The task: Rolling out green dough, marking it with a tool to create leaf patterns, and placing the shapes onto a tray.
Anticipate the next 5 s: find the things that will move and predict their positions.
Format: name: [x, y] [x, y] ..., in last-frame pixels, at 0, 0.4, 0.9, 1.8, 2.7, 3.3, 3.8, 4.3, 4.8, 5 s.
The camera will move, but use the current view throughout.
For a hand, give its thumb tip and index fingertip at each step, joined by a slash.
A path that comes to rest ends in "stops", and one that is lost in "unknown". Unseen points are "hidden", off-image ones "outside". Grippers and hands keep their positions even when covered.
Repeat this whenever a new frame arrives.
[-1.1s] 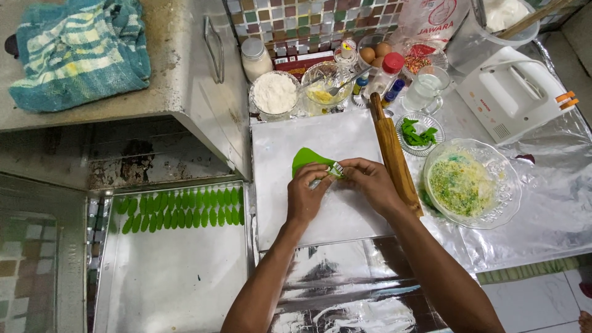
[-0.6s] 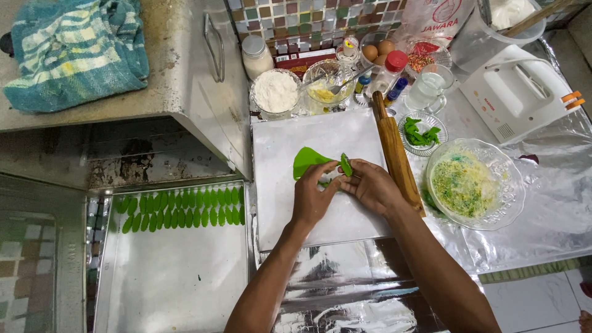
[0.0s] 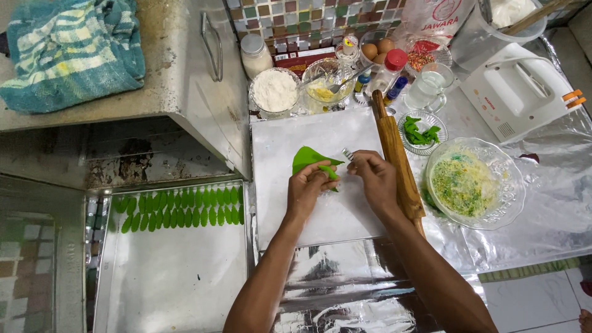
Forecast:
leaf-shaped green dough piece: [328, 172] [303, 180] [220, 203] [241, 223] [241, 230] [241, 230] [241, 230] [241, 230] hidden hidden
left hand: [329, 174]/[330, 162] [303, 182]/[303, 170] [217, 209]/[216, 200] [236, 226]/[237, 218] [228, 222]/[230, 218] [301, 172]/[305, 168] [287, 170]/[292, 165] [290, 169]/[289, 163] [293, 170]/[276, 147] [292, 171]/[274, 142]
right hand: [356, 158]/[350, 166] [354, 161]/[350, 170] [352, 162]/[350, 170] [351, 162]/[346, 165] [352, 160]/[347, 165] [334, 166]/[325, 152] [313, 170]/[304, 160] [306, 170]/[300, 162] [304, 172]/[301, 171] [307, 169]/[306, 176]

